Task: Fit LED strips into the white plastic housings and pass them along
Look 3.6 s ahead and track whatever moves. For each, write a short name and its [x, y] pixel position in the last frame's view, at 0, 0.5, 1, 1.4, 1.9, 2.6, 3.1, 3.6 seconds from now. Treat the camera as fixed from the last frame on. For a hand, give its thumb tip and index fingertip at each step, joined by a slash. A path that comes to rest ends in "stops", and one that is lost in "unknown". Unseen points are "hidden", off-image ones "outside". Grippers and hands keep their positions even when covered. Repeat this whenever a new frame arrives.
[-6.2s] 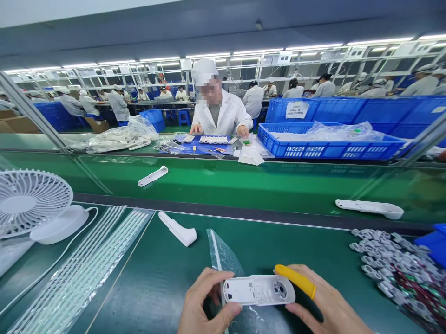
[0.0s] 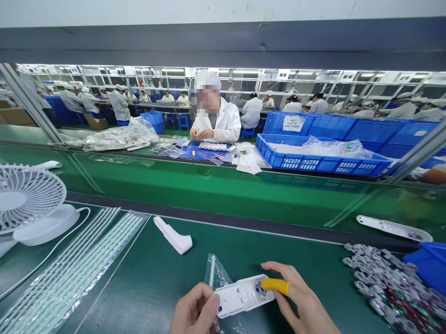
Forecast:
white plastic housing: [244, 295] [243, 296] [250, 286] [252, 295] [255, 307] [256, 300] [255, 291] [253, 296]
right hand: [277, 288]/[261, 281] [289, 288]/[260, 265] [271, 292]/[265, 269] [278, 300]/[269, 275] [282, 308]/[274, 286] [282, 306]/[275, 284] [281, 307]/[273, 281] [277, 308]/[274, 287]

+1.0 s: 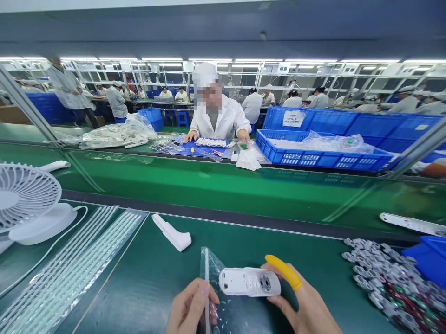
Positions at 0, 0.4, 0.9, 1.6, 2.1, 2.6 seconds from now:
white plastic housing: [249, 282] [251, 292] [254, 303] [255, 297] [254, 287] [252, 292]
left hand: [210, 277]/[218, 305] [211, 278]/[215, 304] [210, 275]/[214, 301] stops
right hand: [270, 288]/[264, 265] [277, 296]/[268, 271] [281, 303]/[273, 282] [281, 301]/[274, 280] [280, 303]/[272, 277] [276, 303]/[273, 283]

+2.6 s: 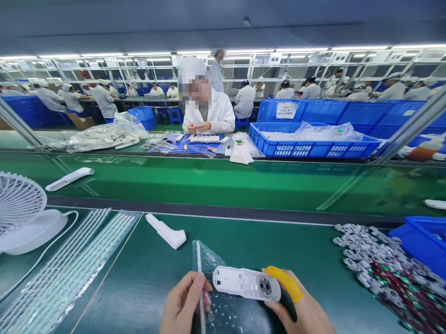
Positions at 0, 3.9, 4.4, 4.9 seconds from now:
white plastic housing: [247, 283] [349, 205] stops
white plastic housing: [166, 232] [241, 219] [234, 275] [237, 287]
clear plastic sheet with LED strip: [214, 292] [203, 276] [207, 267] [209, 268]
left hand: [205, 269]/[210, 291] [191, 265]/[184, 239] [217, 290]/[214, 261] [222, 296]/[220, 273]
right hand: [271, 291]/[268, 273] [260, 235]/[254, 235] unknown

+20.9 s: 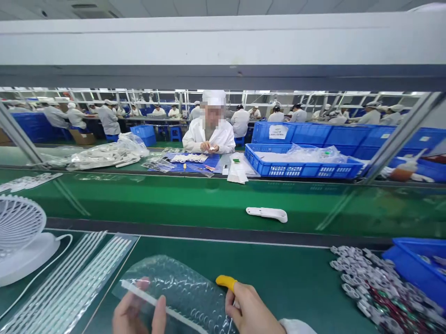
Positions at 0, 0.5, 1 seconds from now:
clear plastic sheet with LED strip: [174, 296] [174, 281] [174, 281]
right hand: [234, 307]/[231, 312] [286, 300]/[279, 275] outside/[385, 303]

